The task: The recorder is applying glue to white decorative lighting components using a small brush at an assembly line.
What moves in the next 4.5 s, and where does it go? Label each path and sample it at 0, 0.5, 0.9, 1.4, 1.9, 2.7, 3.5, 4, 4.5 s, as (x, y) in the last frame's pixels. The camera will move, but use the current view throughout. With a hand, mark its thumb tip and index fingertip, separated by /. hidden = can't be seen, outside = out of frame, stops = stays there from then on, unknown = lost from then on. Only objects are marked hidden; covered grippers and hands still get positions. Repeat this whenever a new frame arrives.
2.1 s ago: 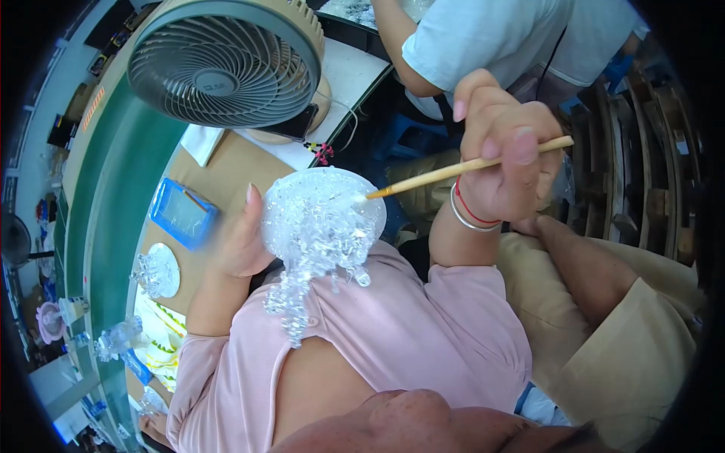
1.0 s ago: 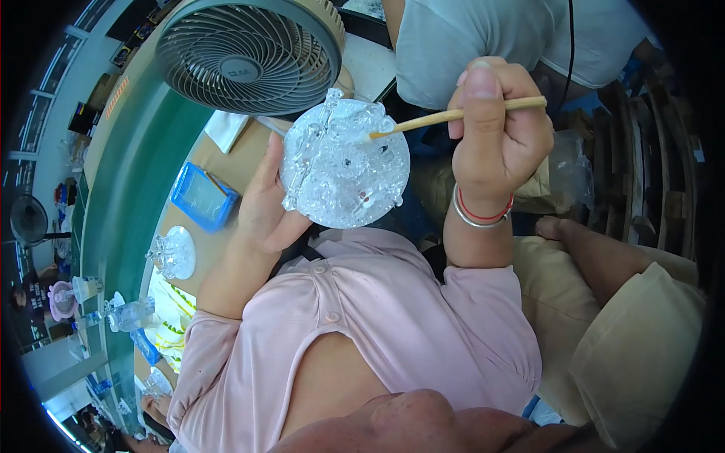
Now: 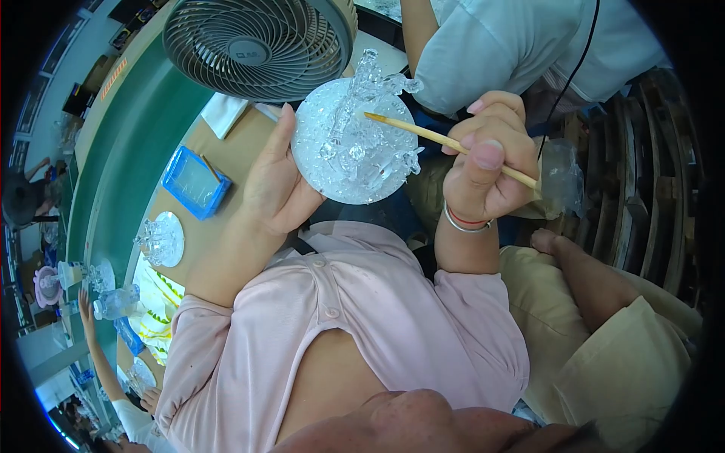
clear cross ornament on a round white base: (357, 138) (338, 147) (333, 147) (343, 149) (341, 134) (309, 107) (321, 103) (323, 104) (321, 117)
small wooden-handled brush: (449, 143) (451, 128) (487, 189) (392, 204) (432, 187) (379, 204) (356, 240) (315, 249) (327, 277)
left hand: (282, 108)/(341, 100) (266, 120)/(324, 109) (271, 119)/(326, 104) (268, 121)/(327, 110) (254, 118)/(327, 102) (217, 122)/(273, 82) (228, 126)/(296, 79) (249, 144)/(294, 95) (249, 155)/(296, 105)
right hand: (496, 146)/(480, 135) (481, 117)/(479, 126) (556, 213)/(542, 193) (447, 274)/(454, 232) (508, 220)/(485, 197) (432, 277)/(443, 238) (393, 311)/(412, 287) (336, 289)/(353, 283) (345, 317)/(369, 305)

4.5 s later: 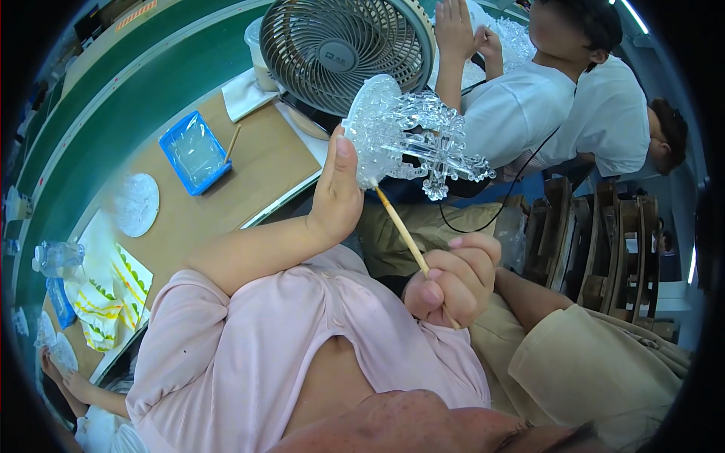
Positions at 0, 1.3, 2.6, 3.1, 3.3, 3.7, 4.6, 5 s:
clear cross ornament on a round white base: (400, 135) (376, 184) (376, 256) (381, 268) (379, 284) (384, 289) (386, 283) (388, 228)
small wooden-handled brush: (412, 247) (420, 302) (421, 341) (464, 341) (492, 287) (439, 266) (462, 250) (517, 241)
left hand: (333, 137)/(371, 117) (317, 148)/(373, 149) (321, 196)/(378, 215) (333, 209)/(390, 225) (351, 226)/(391, 245) (370, 235)/(398, 256) (366, 227)/(395, 250) (344, 172)/(399, 194)
right hand: (430, 277)/(440, 272) (454, 355)/(461, 333) (438, 394)/(453, 370) (504, 394)/(491, 379) (555, 327)/(535, 323) (503, 251)/(489, 252) (526, 233)/(511, 238) (574, 288)/(553, 279)

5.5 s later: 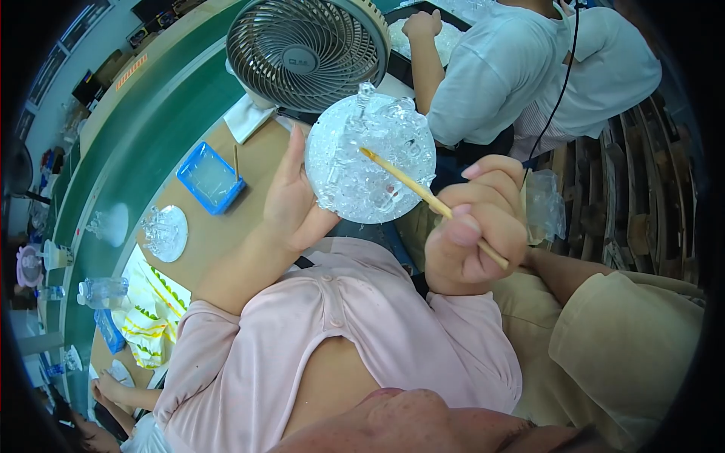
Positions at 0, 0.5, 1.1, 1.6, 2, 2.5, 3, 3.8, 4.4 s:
clear cross ornament on a round white base: (369, 156) (372, 142) (357, 131) (359, 130) (356, 128) (355, 131) (351, 140) (358, 156) (329, 158)
small wooden-handled brush: (428, 199) (426, 184) (347, 194) (342, 210) (343, 215) (324, 190) (324, 191) (347, 229) (382, 292)
left hand: (288, 130)/(353, 118) (288, 126)/(357, 112) (287, 133)/(336, 112) (291, 134)/(338, 114) (293, 133)/(335, 114) (298, 144)/(338, 125) (305, 151)/(335, 127) (300, 166)/(337, 142) (262, 159)/(316, 133)
right hand: (446, 213)/(471, 208) (498, 189)/(486, 190) (374, 251)/(395, 233) (357, 246)/(373, 241) (355, 243)/(368, 240) (332, 210)/(354, 203) (329, 194)/(358, 188) (348, 220)/(363, 216) (428, 363)/(441, 328)

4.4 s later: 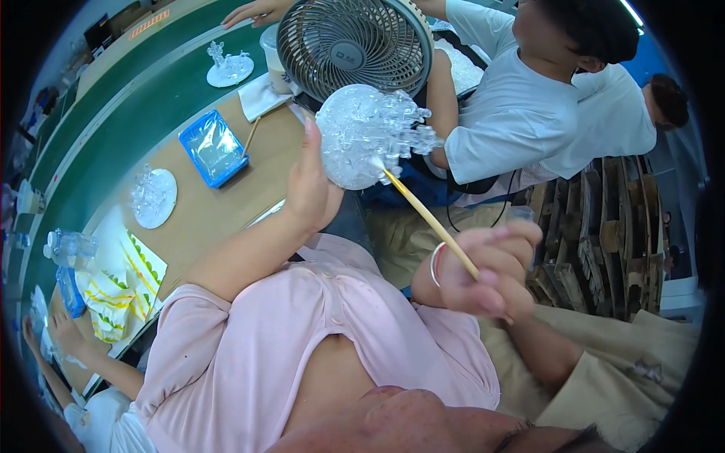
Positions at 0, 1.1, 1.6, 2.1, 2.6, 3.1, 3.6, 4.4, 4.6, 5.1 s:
clear cross ornament on a round white base: (368, 134) (382, 185) (381, 189) (358, 208) (344, 270) (341, 274) (338, 277) (349, 259) (354, 248) (366, 224)
small wooden-handled brush: (442, 234) (473, 223) (462, 226) (490, 225) (473, 229) (483, 235) (513, 246) (512, 235) (504, 231) (502, 229)
left hand: (308, 119)/(358, 111) (322, 133)/(378, 136) (318, 137)/(384, 146) (305, 149)/(366, 160) (317, 178)/(359, 219) unknown
right hand: (488, 291)/(488, 267) (485, 230)/(506, 235) (494, 254)/(502, 240) (564, 242)/(545, 238) (555, 210)/(530, 215) (547, 219)/(521, 222) (557, 240)/(527, 232) (564, 219)/(540, 224) (567, 219)/(546, 223) (550, 226)/(531, 229)

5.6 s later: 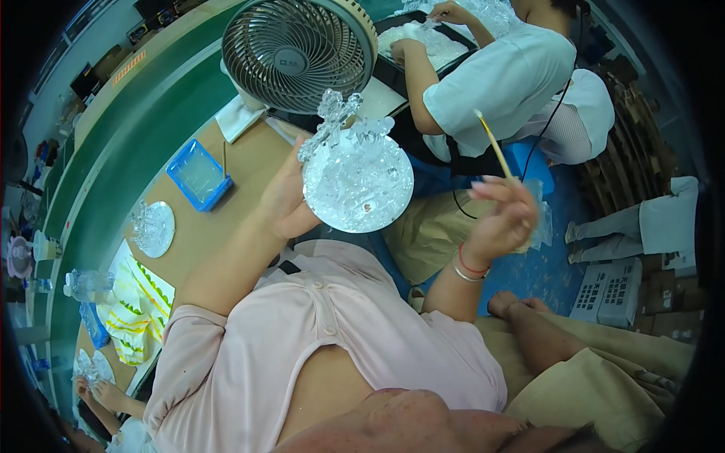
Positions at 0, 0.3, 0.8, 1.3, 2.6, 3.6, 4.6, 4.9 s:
clear cross ornament on a round white base: (355, 172) (366, 165) (342, 166) (354, 160) (365, 198) (372, 211) (405, 130) (398, 130)
small wooden-handled brush: (500, 156) (461, 169) (478, 176) (427, 203) (444, 176) (440, 175) (422, 190) (416, 194)
left hand: (302, 132)/(358, 136) (300, 128)/(364, 131) (287, 139)/(336, 130) (304, 139)/(345, 127) (316, 149)/(359, 159) (344, 150)/(379, 172) (407, 185)/(401, 157) (404, 184)/(398, 152)
right hand: (532, 222)/(516, 195) (446, 205)/(444, 183) (495, 220)/(498, 192) (413, 196)/(416, 189) (422, 174)/(424, 180) (414, 181)/(425, 192) (446, 164)/(431, 164) (436, 172)/(426, 164)

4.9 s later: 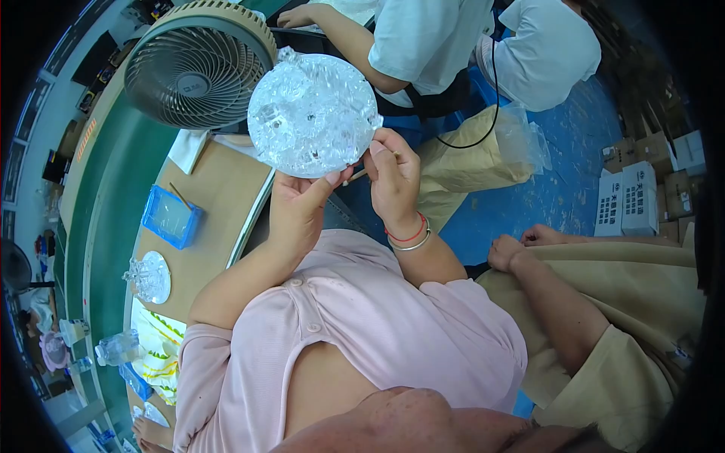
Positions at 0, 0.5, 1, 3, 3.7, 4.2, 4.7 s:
clear cross ornament on a round white base: (314, 114) (312, 120) (317, 133) (329, 181) (347, 174) (373, 200) (367, 214)
small wooden-handled brush: (358, 174) (378, 172) (397, 155) (422, 171) (442, 154) (443, 135) hidden
left hand: (336, 171)/(323, 137) (331, 179)/(318, 144) (323, 196)/(318, 157) (290, 221)/(294, 185) (287, 191)/(285, 151) (310, 199)/(313, 163) (309, 200)/(317, 166)
right hand: (373, 143)/(358, 137) (371, 144)/(361, 139) (375, 130)/(371, 140) (394, 171)/(386, 160) (412, 151)/(415, 155) (413, 126)/(420, 140) (450, 142)/(447, 138)

